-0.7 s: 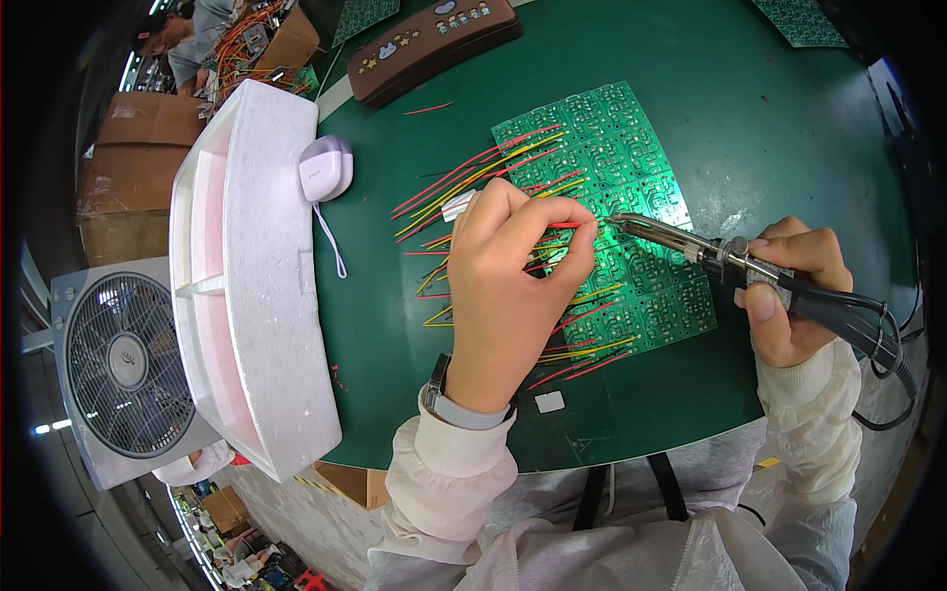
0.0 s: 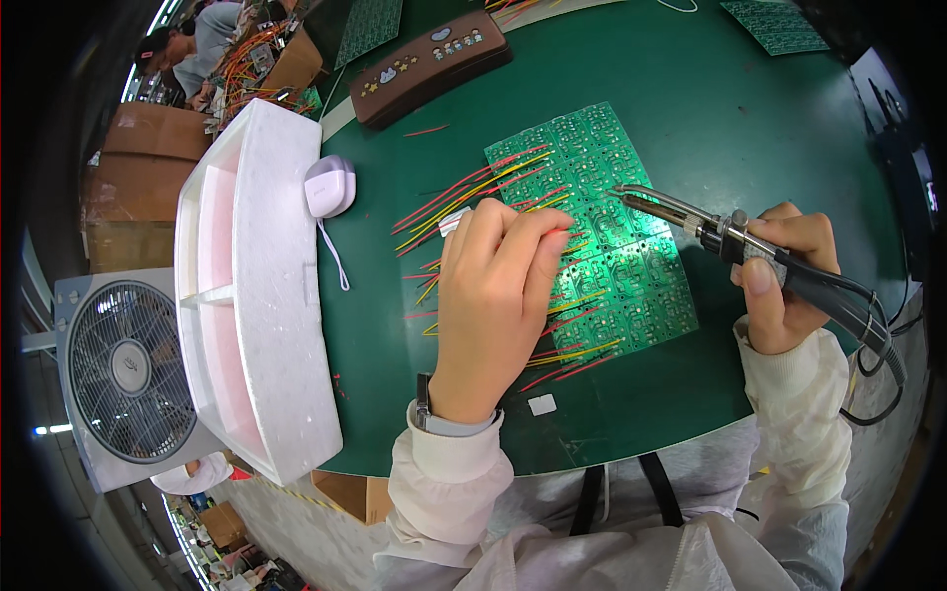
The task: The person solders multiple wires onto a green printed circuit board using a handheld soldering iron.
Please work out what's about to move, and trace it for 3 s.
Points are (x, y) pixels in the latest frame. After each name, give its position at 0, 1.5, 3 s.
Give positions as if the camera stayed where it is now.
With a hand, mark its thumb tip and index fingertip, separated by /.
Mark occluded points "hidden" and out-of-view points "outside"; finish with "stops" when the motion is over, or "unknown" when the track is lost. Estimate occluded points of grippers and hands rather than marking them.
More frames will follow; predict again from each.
soldering iron: (740, 244) (742, 313) (739, 314)
left hand: (549, 235)/(555, 225) (576, 297)/(583, 287) (574, 298)/(582, 286)
right hand: (742, 262)/(758, 230) (754, 334)/(766, 293) (751, 337)/(761, 298)

